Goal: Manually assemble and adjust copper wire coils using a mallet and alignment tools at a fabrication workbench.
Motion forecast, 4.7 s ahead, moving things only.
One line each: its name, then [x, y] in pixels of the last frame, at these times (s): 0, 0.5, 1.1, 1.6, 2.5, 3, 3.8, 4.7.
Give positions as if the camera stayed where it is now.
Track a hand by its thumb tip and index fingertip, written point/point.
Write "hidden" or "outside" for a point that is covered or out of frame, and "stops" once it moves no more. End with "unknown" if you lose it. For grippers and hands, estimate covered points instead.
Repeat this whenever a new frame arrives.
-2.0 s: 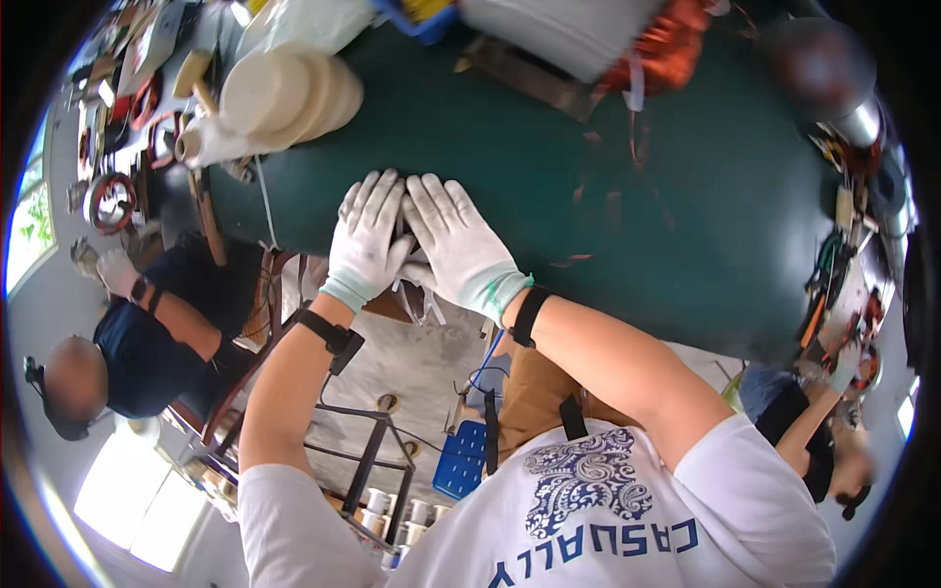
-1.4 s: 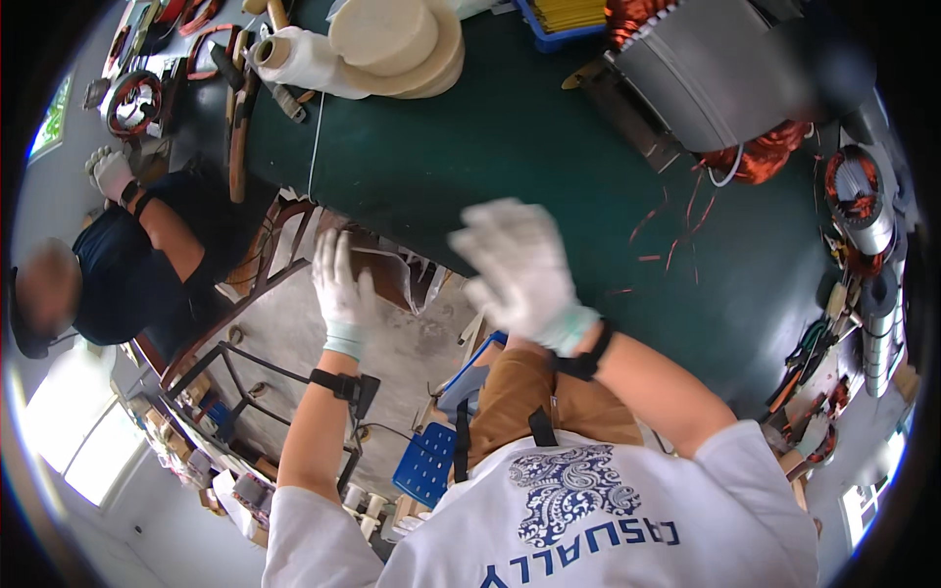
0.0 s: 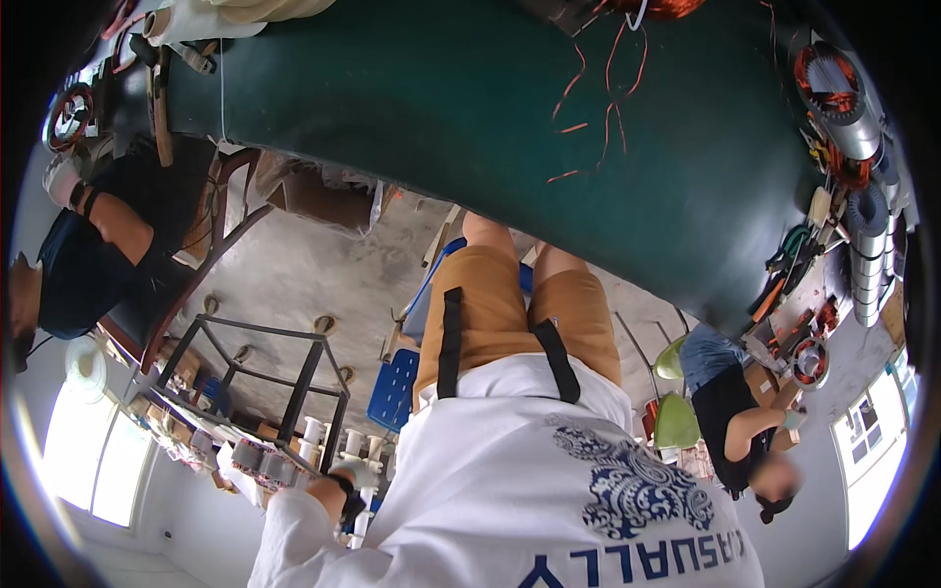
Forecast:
steel stator with copper windings: [640, 6] [640, 6] [640, 6] [640, 6] [640, 6] [640, 6] [640, 6] [453, 144]
round white-topped turntable disc: hidden hidden hidden hidden [839, 64] [797, 246] [672, 127] [672, 127]
left hand: [384, 469]/[378, 463] [275, 436]/[270, 434] [465, 337]/[469, 313] [450, 311]/[447, 298] [460, 307]/[457, 300] [430, 352]/[425, 342] [839, 343]/[810, 319] outside
right hand: [655, 466]/[658, 456] [643, 527]/[644, 522] [793, 420]/[800, 394] unknown

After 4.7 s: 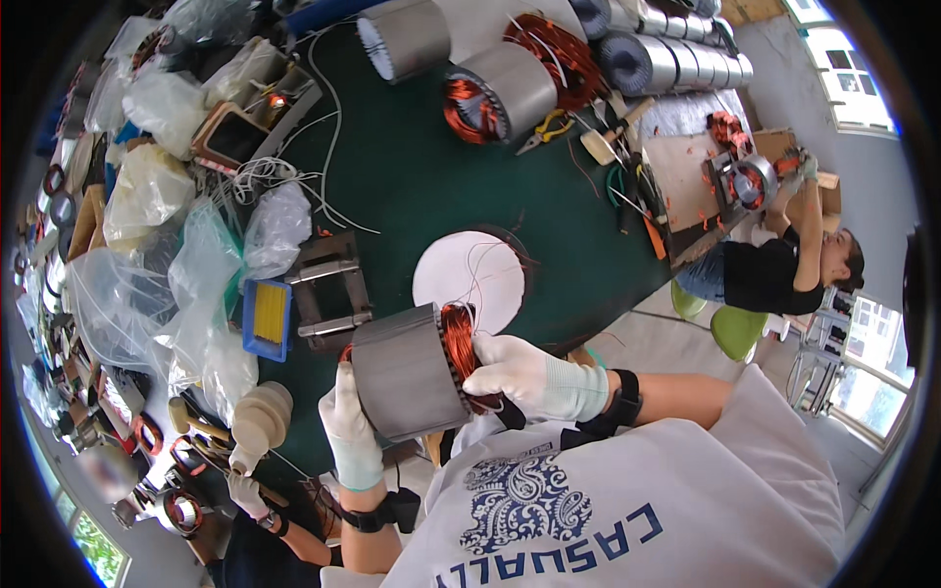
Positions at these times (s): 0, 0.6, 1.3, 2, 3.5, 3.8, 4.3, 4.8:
steel stator with copper windings: [415, 370] [419, 407] [426, 411] [427, 412] [483, 274] [470, 289] [485, 276] [494, 272]
mallet with black-taped handle: [615, 131] [615, 131] [615, 131] [615, 131] [618, 134] [635, 125] [541, 245] [592, 243]
left hand: [351, 375]/[352, 355] [364, 439]/[373, 417] [376, 445]/[380, 422] [380, 447]/[384, 424] [527, 301]/[508, 307] [521, 291]/[508, 304] [550, 265]/[532, 274] [551, 278]/[533, 273]
right hand: [461, 382]/[458, 380] [445, 411]/[445, 405] [493, 269]/[481, 219] [495, 403]/[484, 377] [623, 134]/[614, 120] [635, 139]/[632, 120] [566, 244]/[561, 223] [605, 251]/[604, 243]

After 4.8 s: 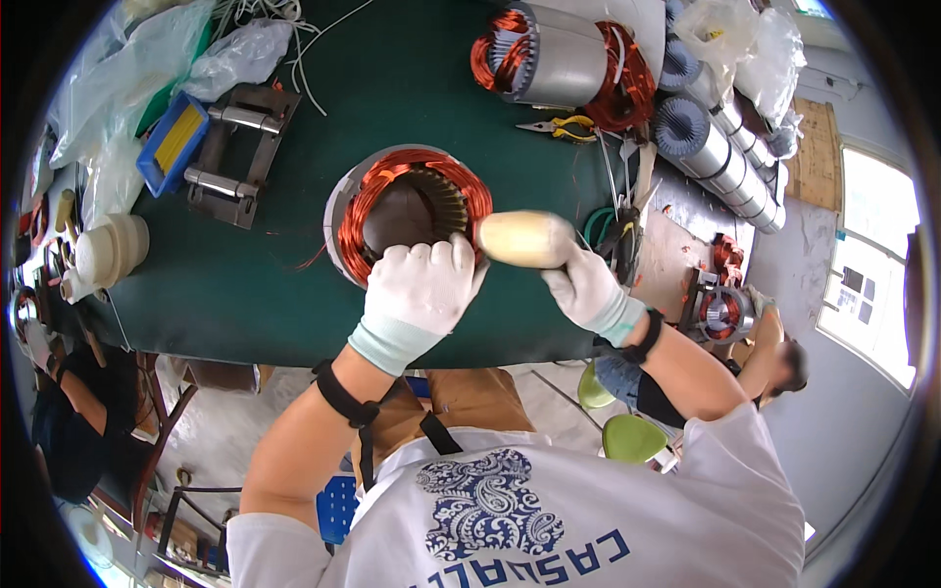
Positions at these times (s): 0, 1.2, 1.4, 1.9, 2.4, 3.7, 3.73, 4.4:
steel stator with copper windings: [412, 218] [411, 242] [415, 240] [402, 239] [393, 231] [407, 209] [407, 208] [426, 233]
mallet with black-taped handle: [547, 247] [529, 215] [537, 261] [680, 226] [501, 130] [524, 220] stops
left hand: [474, 263]/[455, 241] [478, 276]/[460, 244] [480, 281]/[460, 243] [466, 280]/[435, 236] [456, 271]/[435, 246] [406, 298]/[409, 294] [418, 295]/[415, 291] [375, 376]/[375, 364]
right hand: [556, 266]/[560, 258] [541, 252]/[546, 225] [548, 281]/[546, 249] [571, 263]/[559, 219] [516, 181]/[526, 167] [456, 305]/[463, 250] [453, 300]/[461, 248] [442, 304]/[460, 254]

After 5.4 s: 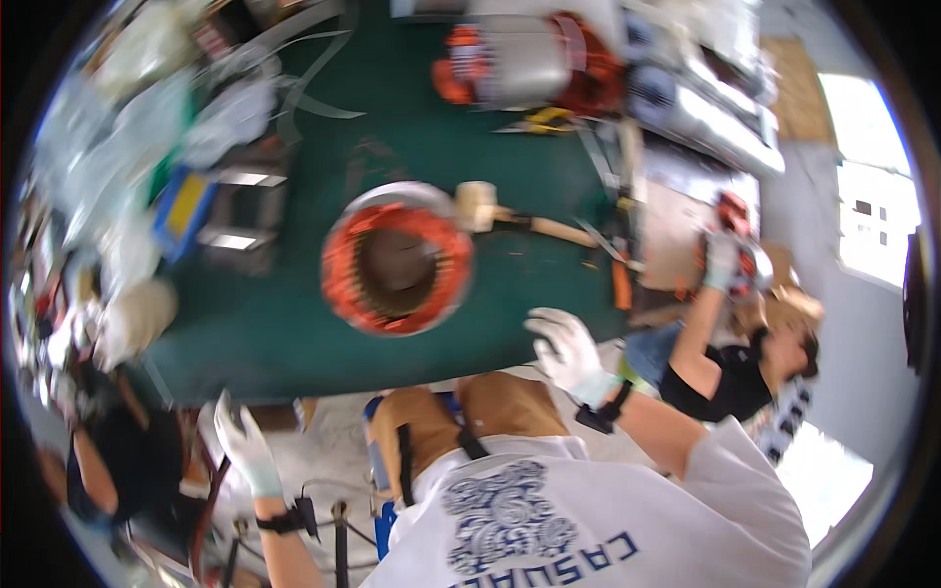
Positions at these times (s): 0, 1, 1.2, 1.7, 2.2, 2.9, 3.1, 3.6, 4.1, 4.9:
steel stator with copper windings: [397, 265] [354, 268] [359, 268] [384, 260] [382, 255] [362, 252] [357, 257] [361, 267] [364, 267] [397, 249]
mallet with black-taped handle: [518, 220] [518, 220] [509, 215] [546, 249] [554, 215] [564, 221] stops
mallet with plain wooden handle: hidden hidden hidden hidden hidden hidden hidden hidden [679, 54] [515, 185]
left hand: [242, 410]/[228, 393] [330, 280]/[309, 240] [334, 279]/[315, 239] [328, 287]/[307, 248] [356, 300]/[309, 262] [357, 236]/[342, 185] [343, 245]/[332, 194] [342, 255]/[334, 203] [358, 244]/[351, 196] [306, 280]/[315, 239]
right hand: [544, 341]/[535, 322] [557, 264]/[553, 240] [529, 231]/[525, 206] [553, 293]/[547, 289] [530, 288]/[546, 249] [629, 218]/[633, 196] [614, 109]/[622, 95] [593, 99]/[581, 87] [653, 86]/[659, 80] [573, 325]/[555, 318]

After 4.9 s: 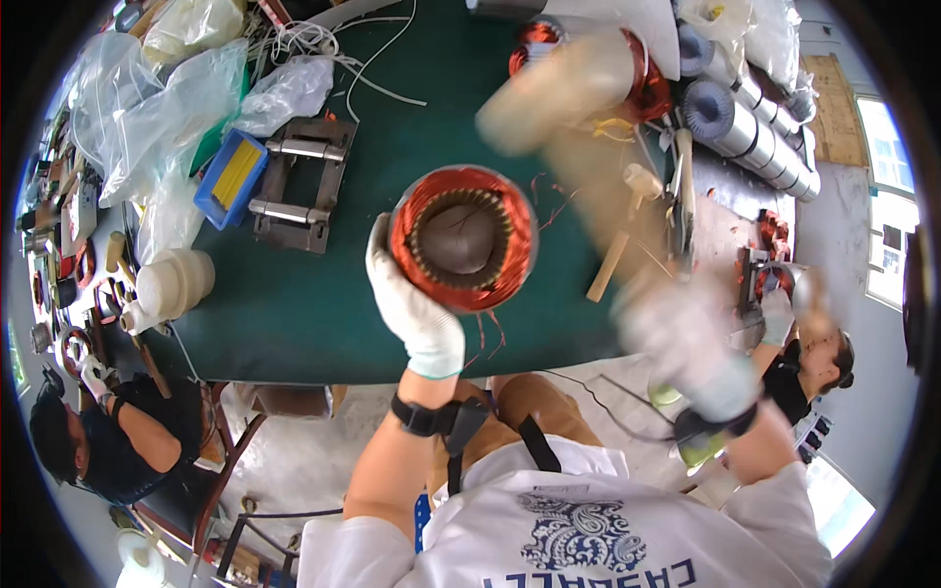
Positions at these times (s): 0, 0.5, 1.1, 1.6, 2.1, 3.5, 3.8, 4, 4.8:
steel stator with copper windings: [462, 238] [470, 233] [471, 236] [475, 234] [464, 241] [477, 240] [480, 234] [469, 244] [490, 235]
mallet with plain wooden handle: [595, 184] [839, 222] [827, 138] [552, 274] [642, 169] [529, 321] [529, 325] [759, 158] [592, 192]
left hand: [379, 254]/[389, 215] [377, 227]/[392, 198] [380, 241]/[391, 203] [375, 232]/[388, 196] [378, 243]/[390, 206] [385, 233]/[399, 201] [394, 228]/[406, 195] [402, 247]/[395, 210] [502, 190]/[485, 162]
right hand: [640, 326]/[622, 318] [779, 288]/[762, 256] [729, 263]/[689, 256] [730, 274]/[697, 257] [718, 264]/[689, 274] [697, 293]/[667, 309] [595, 377]/[598, 357] [681, 296]/[671, 281] [567, 217]/[574, 176]

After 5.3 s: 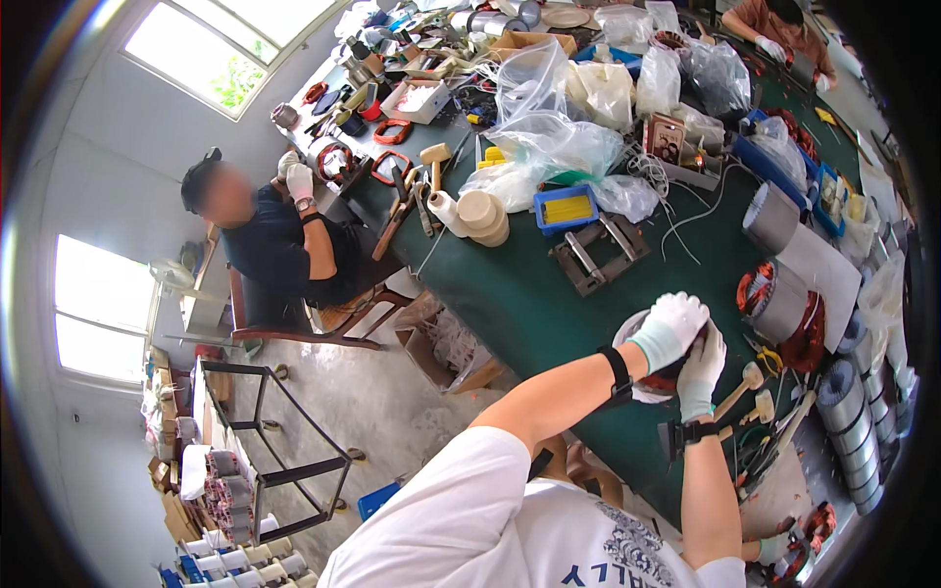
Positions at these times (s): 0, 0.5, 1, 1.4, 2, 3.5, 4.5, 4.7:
mallet with black-taped handle: [747, 419] [747, 419] [747, 419] [747, 419] [747, 419] [725, 412] [684, 412] [707, 425]
beige stepped forming plug: [482, 218] [482, 218] [482, 218] [482, 218] [474, 216] [641, 328] [661, 344] [658, 344]
left hand: [690, 323]/[692, 319] [663, 320]/[672, 316] [686, 346]/[684, 338] [602, 300]/[603, 290] [477, 226]/[469, 187] [639, 361]/[651, 297] [660, 371]/[674, 310] [649, 366]/[667, 309]
right hand: [695, 336]/[699, 315] [689, 336]/[691, 310] [683, 354]/[693, 330] [689, 355]/[695, 332] [693, 358]/[702, 336] [708, 416]/[714, 416] [674, 444]/[681, 446] [687, 458]/[694, 458]

